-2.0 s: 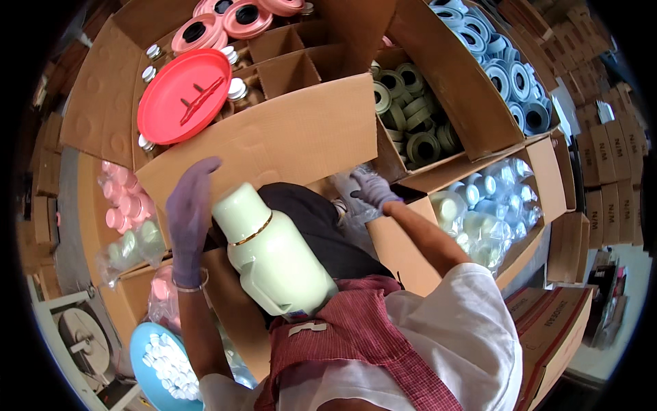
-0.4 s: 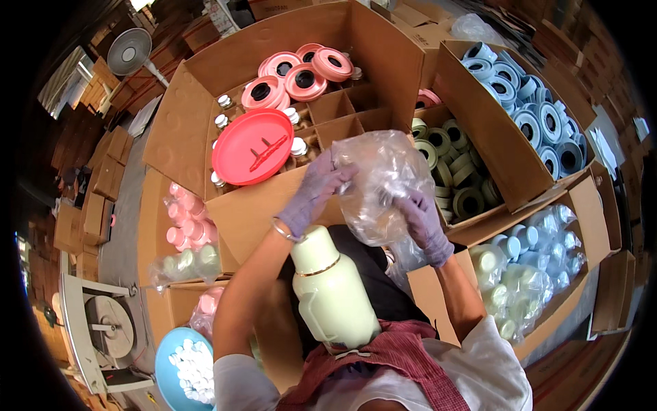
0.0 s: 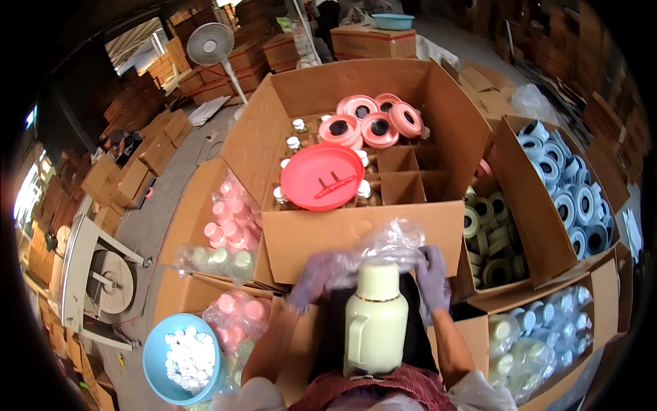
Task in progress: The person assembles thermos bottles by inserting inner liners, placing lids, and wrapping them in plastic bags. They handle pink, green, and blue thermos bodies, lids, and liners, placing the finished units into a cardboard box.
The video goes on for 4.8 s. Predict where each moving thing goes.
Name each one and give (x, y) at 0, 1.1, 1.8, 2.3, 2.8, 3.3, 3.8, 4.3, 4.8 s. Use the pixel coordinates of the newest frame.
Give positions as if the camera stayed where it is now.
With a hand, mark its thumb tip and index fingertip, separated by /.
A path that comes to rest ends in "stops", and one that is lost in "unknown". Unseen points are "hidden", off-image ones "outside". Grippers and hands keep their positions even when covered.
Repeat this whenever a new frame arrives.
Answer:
pale green thermos: (376, 321) (275, 336) (239, 223) (258, 229) (253, 233) stops
clear plastic bag: (378, 250) (281, 336) (238, 225) (257, 230) (253, 235) stops
pink thermos body: (235, 237) (235, 237) (235, 237) (235, 237) (232, 239) (290, 266) (359, 309) (364, 314) (364, 314)
pink cup cap: (232, 231) (232, 231) (232, 231) (232, 231) (224, 232) (246, 317) (298, 206) (328, 178) (416, 170)
round red tray: (322, 177) (322, 177) (322, 177) (322, 177) (322, 177) (322, 177) (322, 177) (322, 177) (412, 165)
left hand: (346, 264)/(352, 261) (295, 361)/(295, 351) (251, 243)/(251, 244) (267, 248)/(266, 248) (237, 239)/(230, 221) (266, 335)/(250, 318) (309, 228)/(284, 196) (323, 212)/(337, 196) (407, 201)/(409, 198)
right hand: (421, 261)/(423, 255) (356, 307)/(352, 310) (306, 302)/(300, 291) (301, 306)/(294, 295) (305, 310)/(299, 300) (352, 219)/(334, 219) (373, 302)/(381, 290) (370, 223)/(370, 214) (363, 247)/(362, 237)

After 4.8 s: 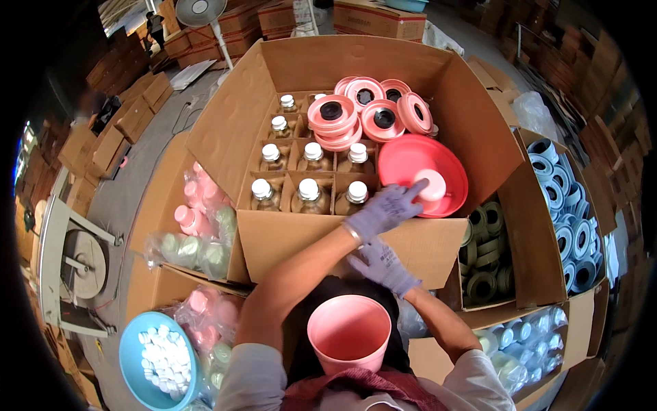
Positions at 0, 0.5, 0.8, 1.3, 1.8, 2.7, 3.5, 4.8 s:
pink thermos body: (349, 335) (349, 335) (349, 335) (349, 335) (316, 338) (355, 301) (356, 332) (350, 334)
silver glass liner with white stopper: (355, 199) (365, 182) (343, 217) (320, 303) (375, 335) (396, 288) (352, 315) (353, 332)
left hand: (408, 213)/(412, 210) (331, 203)/(333, 199) (299, 190)/(344, 185) (324, 288)/(313, 251) (298, 340)/(292, 313) (363, 339)/(358, 270) (363, 312)/(365, 288) (356, 340)/(376, 324)
right hand: (353, 259)/(353, 246) (358, 191)/(358, 170) (360, 244)/(352, 219) (385, 344)/(392, 317) (371, 367)/(367, 324) (373, 305)/(390, 259) (401, 335)/(408, 305) (336, 117)/(326, 106)

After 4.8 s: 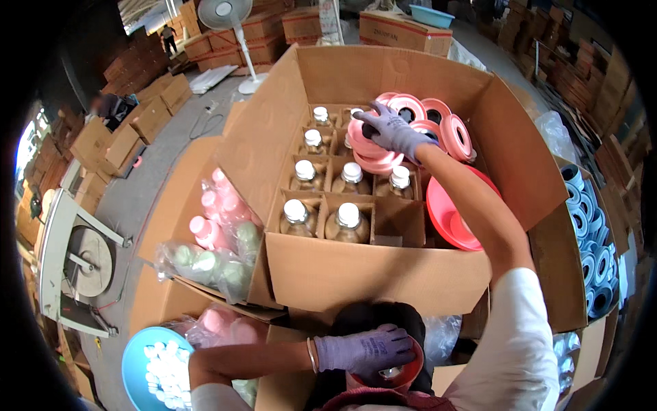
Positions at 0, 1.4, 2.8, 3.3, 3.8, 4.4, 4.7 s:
pink thermos body: (385, 370) outside outside outside outside outside (446, 390)
pink base ring with black center: (371, 130) (400, 356) outside (459, 398) (487, 382) (492, 389) (465, 365)
left hand: (391, 376)/(412, 359) (377, 384)/(401, 353) (378, 376)/(385, 377) (379, 378)/(391, 369) (398, 375)/(401, 359) (408, 373)/(408, 357) (417, 367)/(424, 359)
right hand: (374, 135)/(365, 122) (436, 321)/(422, 311) outside (450, 383)/(444, 362) (475, 399)/(486, 354) outside/(482, 372) (468, 354)/(461, 335)

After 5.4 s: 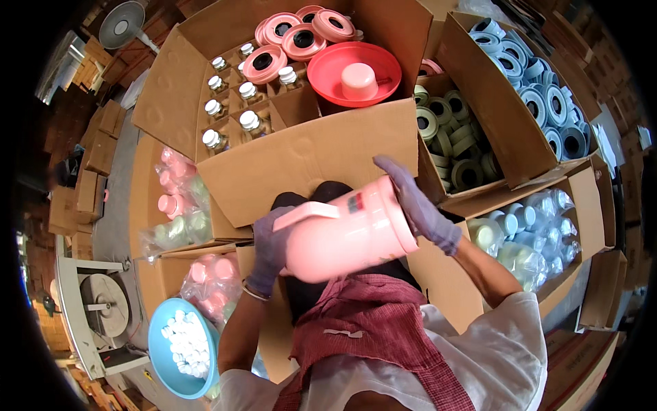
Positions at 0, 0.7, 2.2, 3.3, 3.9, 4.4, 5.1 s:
pink thermos body: (347, 233) (338, 222) (241, 125) (287, 218) (332, 246) (325, 262) (329, 269)
pink cup cap: (359, 81) (359, 81) (309, 176) hidden (310, 172) (297, 201) (297, 202)
red two-pronged wrench: (383, 81) (383, 81) (383, 81) (342, 173) (366, 84) (372, 84) (372, 84)
pink base ring with black center: (399, 214) (387, 191) (198, 89) (335, 191) hidden hidden hidden
left hand: (306, 227)/(309, 218) (297, 210)/(294, 199) (255, 167)/(252, 152) (243, 222)/(245, 215) (317, 224)/(318, 201) (249, 180)/(254, 166) (281, 181)/(284, 182)
right hand: (389, 196)/(377, 169) (385, 195)/(369, 153) (346, 145)/(340, 150) (328, 177)/(335, 186) (372, 91)/(374, 79) (481, 248)/(483, 244) (529, 261)/(529, 262)

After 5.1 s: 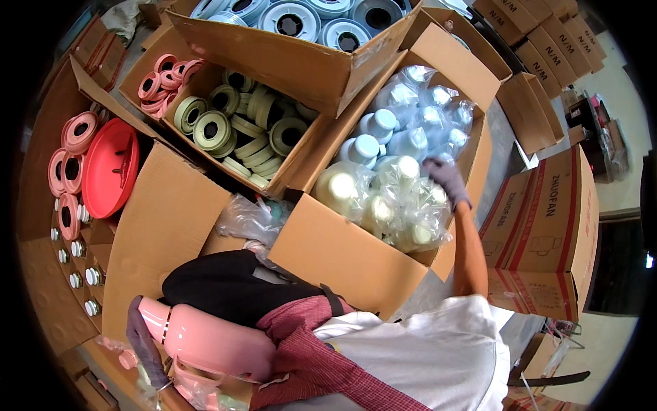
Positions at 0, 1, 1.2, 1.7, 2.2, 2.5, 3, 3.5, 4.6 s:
pink thermos body: (218, 343) (211, 339) (211, 339) (211, 339) (210, 340) (206, 374) (156, 403) (179, 396) outside
pink cup cap: (153, 316) (155, 319) (155, 319) (155, 319) (153, 325) (152, 362) outside (175, 404) outside
clear plastic bag: (431, 180) (86, 240) (69, 228) (108, 260) (196, 345) (191, 381) (163, 406) (179, 399) outside
cardboard box of pink and green thermoses: (118, 358) (118, 358) (118, 358) (118, 358) (118, 358) (118, 358) (118, 358) (118, 358) (148, 378)
left hand: (133, 311)/(140, 302) (135, 277)/(109, 247) (122, 250)/(113, 236) (107, 289)/(123, 277) (243, 386)/(240, 381) (202, 358)/(200, 360) (183, 409)/(181, 406) (170, 380)/(172, 384) (225, 382)/(227, 388)
right hand: (423, 166)/(426, 164) (63, 154)/(56, 163) (52, 161)/(55, 159) (147, 237)/(132, 228) (254, 313)/(240, 309) (253, 318)/(244, 315) (162, 365)/(157, 368) (181, 355)/(173, 353) (125, 291)/(101, 295)

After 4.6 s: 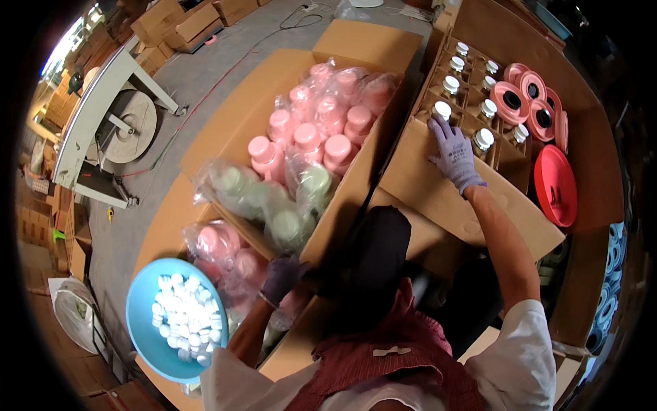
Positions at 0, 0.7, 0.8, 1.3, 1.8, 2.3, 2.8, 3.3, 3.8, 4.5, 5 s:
cardboard box of pink and green thermoses: (303, 152) (297, 158) (313, 168) stops
light blue thermos body: hidden (522, 363) (522, 363) (529, 372) (536, 302) (480, 314) (457, 305) (457, 305) (427, 315) (505, 251) (490, 266)
light blue cup cap: hidden (525, 362) (525, 362) (538, 377) (527, 365) (573, 208) (558, 179) stops
silver glass liner with white stopper: (481, 144) (481, 144) (481, 144) (481, 144) (481, 144) (481, 144) (494, 147) (510, 223) (462, 339) (543, 262) (526, 288)
left hand: (309, 266)/(297, 265) (296, 243)/(291, 226) (339, 229)/(335, 210) (512, 314)/(520, 305) (555, 246)/(539, 253) (498, 282)/(500, 285) (460, 170)/(463, 165) (513, 162)/(518, 161) (387, 295)/(395, 273) (463, 253)/(466, 235) (452, 249)/(454, 236)
right hand: (434, 158)/(432, 121) (511, 358)/(521, 354) (517, 362)/(524, 361) (525, 381)/(544, 375) (510, 377)/(504, 376) (564, 214)/(577, 190) (490, 147)/(501, 123) (515, 293)/(532, 270) (484, 356)/(498, 304) (566, 290)/(592, 259) (536, 312)/(566, 264)

